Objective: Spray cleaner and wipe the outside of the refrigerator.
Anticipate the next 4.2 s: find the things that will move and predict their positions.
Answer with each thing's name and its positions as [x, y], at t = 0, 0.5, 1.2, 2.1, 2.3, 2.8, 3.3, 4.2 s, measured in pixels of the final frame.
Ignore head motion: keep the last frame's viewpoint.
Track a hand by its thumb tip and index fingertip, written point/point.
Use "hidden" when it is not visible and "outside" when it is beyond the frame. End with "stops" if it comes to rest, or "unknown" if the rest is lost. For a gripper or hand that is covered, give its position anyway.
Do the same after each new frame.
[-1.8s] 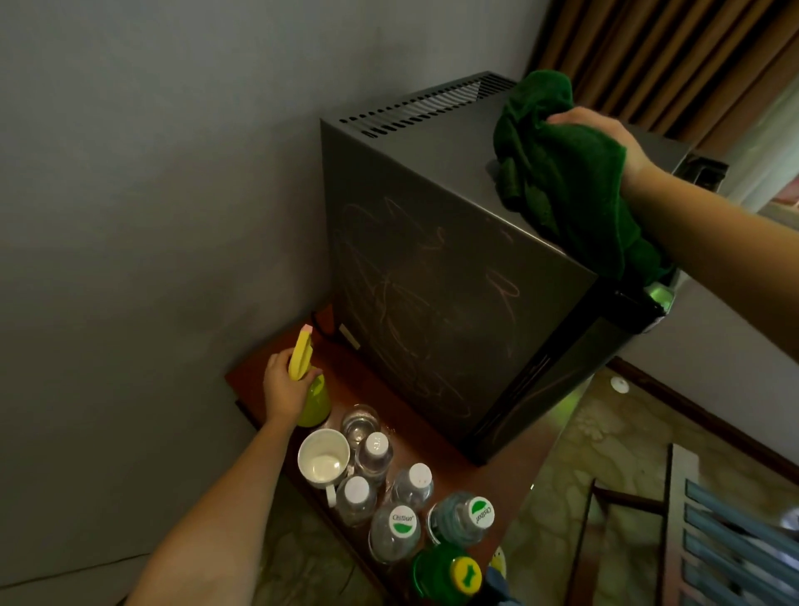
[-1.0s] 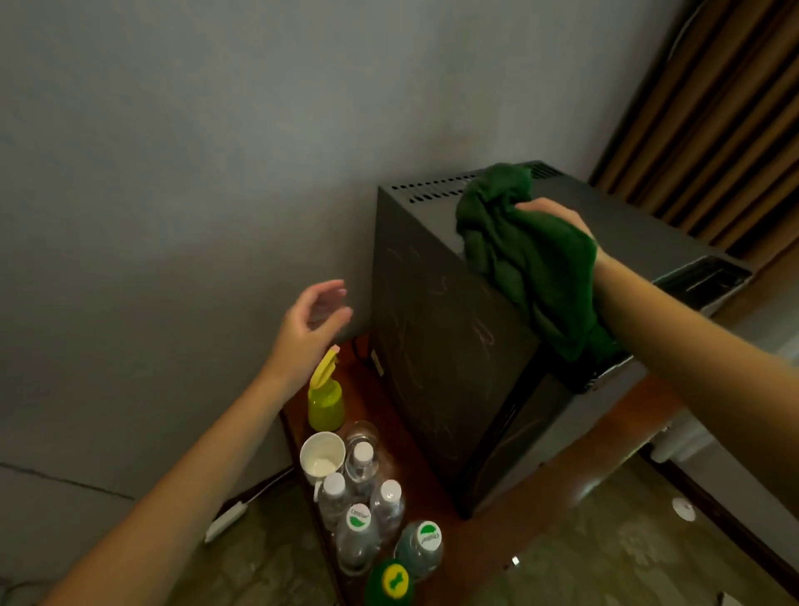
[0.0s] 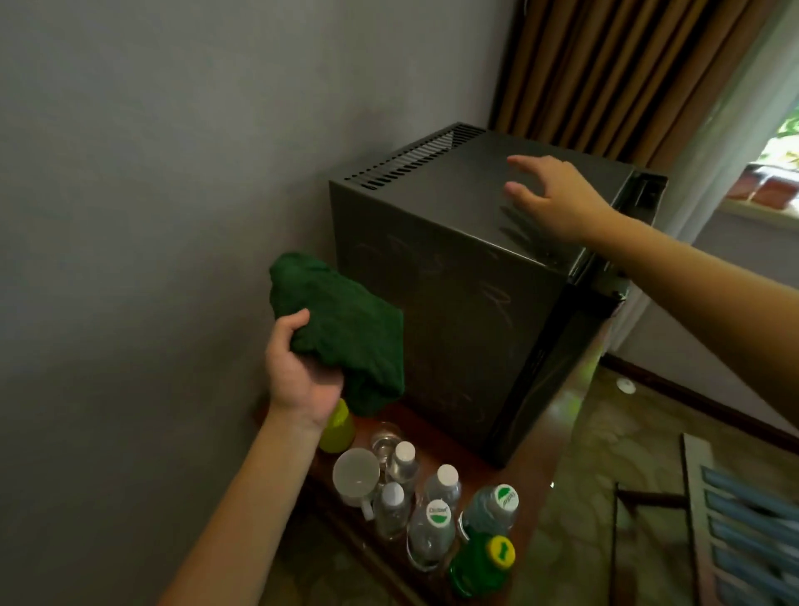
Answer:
green cleaning cloth: [343, 331] [447, 291] [464, 312] [452, 309] [453, 289] [474, 316] [417, 318] [419, 312]
left hand: [314, 311]/[334, 287] [509, 335]/[498, 287] [529, 323]/[492, 288] [515, 309]/[485, 275] [490, 302]/[462, 260] [531, 348]/[537, 319] [395, 276]/[372, 280] [460, 308]/[437, 279]
right hand: [506, 185]/[513, 156] [509, 199]/[511, 189] [514, 196]/[510, 194] [514, 194]/[510, 197] [515, 193]/[510, 198] [516, 191]/[510, 197] [522, 190]/[511, 195] [484, 256]/[456, 255]

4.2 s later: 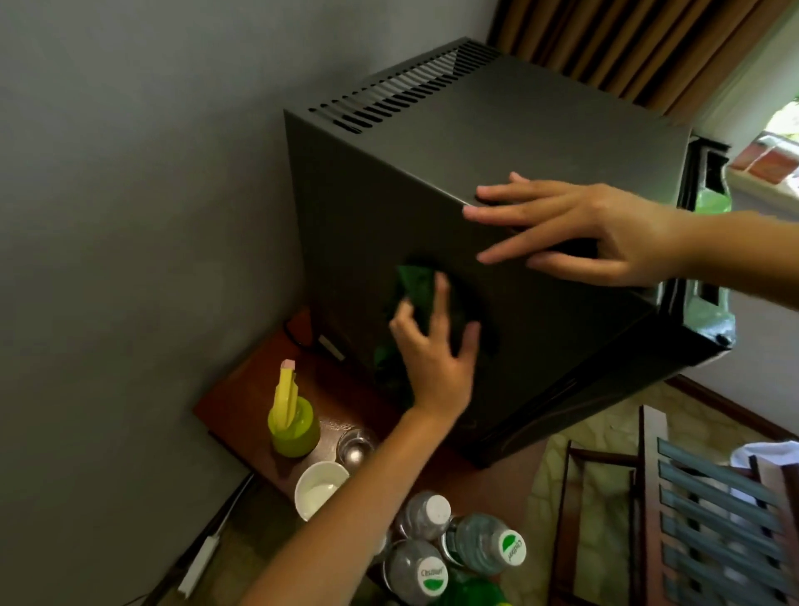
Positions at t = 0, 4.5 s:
right hand: [528, 264]/[481, 254] [507, 266]/[522, 293]

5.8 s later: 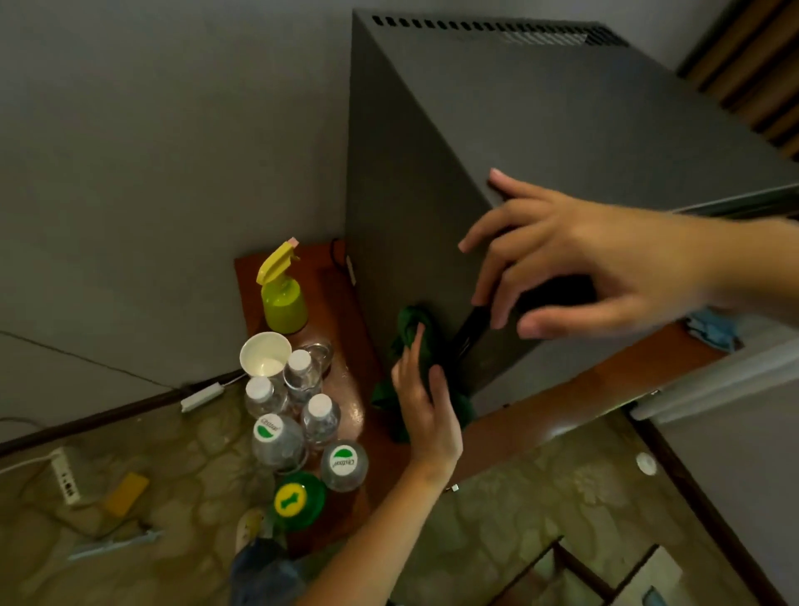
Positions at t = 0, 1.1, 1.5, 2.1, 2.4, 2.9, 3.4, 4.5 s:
green cleaning cloth: [409, 369] [381, 428] [446, 367] [444, 412] [443, 377] [430, 469] [453, 438] [450, 453]
left hand: [432, 361]/[421, 327] [377, 367]/[379, 366] [473, 360]/[484, 321] [431, 384]/[430, 359] [475, 368]/[478, 328] [401, 418]/[398, 417] [412, 395]/[418, 379] [395, 401]/[400, 391]
right hand: [503, 318]/[493, 327] [498, 287]/[500, 323] [499, 292]/[499, 323] [499, 291]/[492, 324] [499, 291]/[494, 324] [504, 291]/[500, 323] [503, 283]/[489, 314] [506, 269]/[476, 297]

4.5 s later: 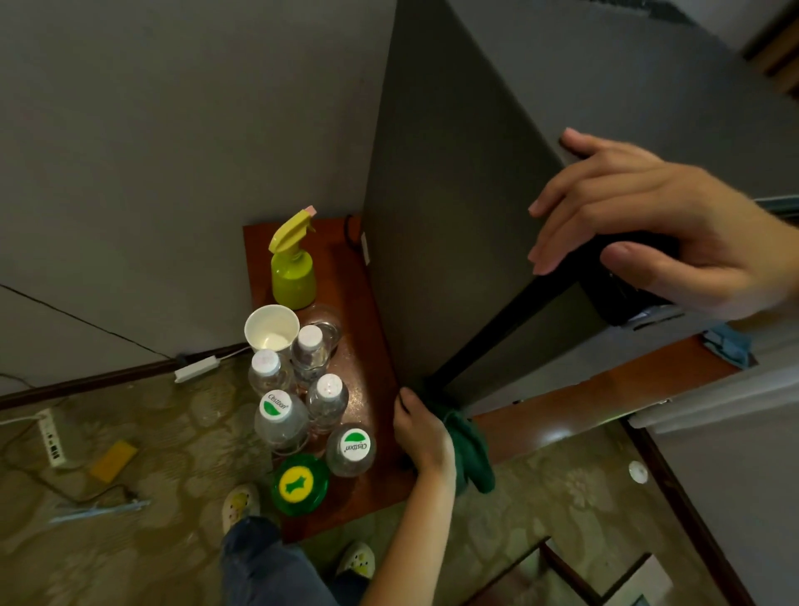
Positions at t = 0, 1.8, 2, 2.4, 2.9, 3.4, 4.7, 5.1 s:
green cleaning cloth: [462, 447] hidden hidden hidden [471, 440] [491, 255] hidden outside

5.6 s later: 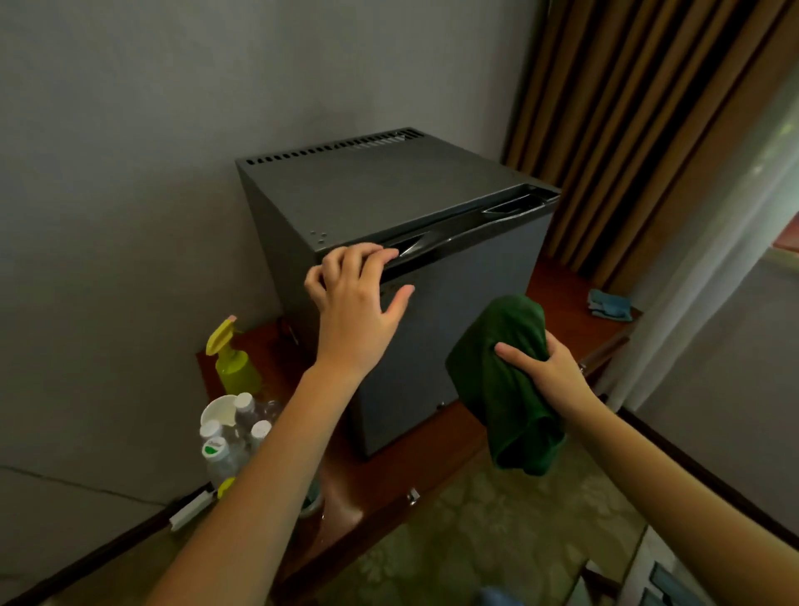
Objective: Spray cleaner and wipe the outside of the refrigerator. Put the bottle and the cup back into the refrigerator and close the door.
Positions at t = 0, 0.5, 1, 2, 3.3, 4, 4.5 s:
green cleaning cloth: [509, 385] [590, 328] [567, 289] [565, 337] [565, 337] hidden hidden
mini refrigerator door: [447, 312] [447, 312] [447, 312] [480, 303] [526, 385] [629, 370] [637, 348]
left hand: [408, 285]/[390, 257] [552, 288]/[551, 280] [542, 334]/[540, 332] [437, 261]/[426, 239] [412, 397]/[393, 378] [501, 391]/[482, 378] [470, 380]/[456, 373]
right hand: [500, 341]/[510, 319] [566, 305]/[569, 295] [560, 314]/[556, 285] [486, 220]/[469, 215] [464, 355]/[453, 353] [559, 367]/[551, 318] [584, 343]/[570, 330]

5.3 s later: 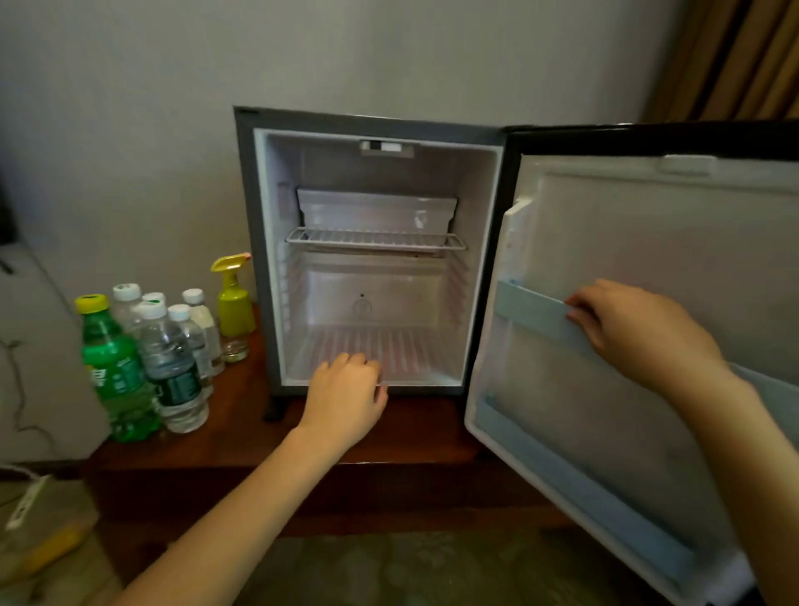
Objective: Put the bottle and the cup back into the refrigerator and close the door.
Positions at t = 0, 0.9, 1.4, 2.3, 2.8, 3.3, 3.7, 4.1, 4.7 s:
mini refrigerator door: [630, 362] [495, 338] stops
green Sprite bottle with yellow cap: [117, 372] [117, 372] [115, 369] [224, 326] [330, 314] [329, 297] [324, 288] [324, 286] [315, 275]
clear water bottle with green label: [171, 370] [171, 370] [166, 364] [292, 320] [374, 313] [362, 299] [358, 293] [358, 285] [345, 279]
left hand: [386, 375]/[379, 369] [198, 388]/[192, 362] [136, 390]/[75, 383] [258, 365]/[226, 332] [350, 339]/[324, 322] [345, 322]/[319, 308] [339, 316]/[314, 302] [342, 316]/[313, 304] [252, 344]/[251, 324]
right hand: [570, 306]/[567, 305] [253, 359]/[245, 347] [153, 390]/[192, 336] [280, 355]/[312, 310] [356, 349]/[384, 312] [350, 330]/[376, 295] [347, 322]/[375, 290] [348, 318]/[375, 287] [295, 340]/[292, 315]

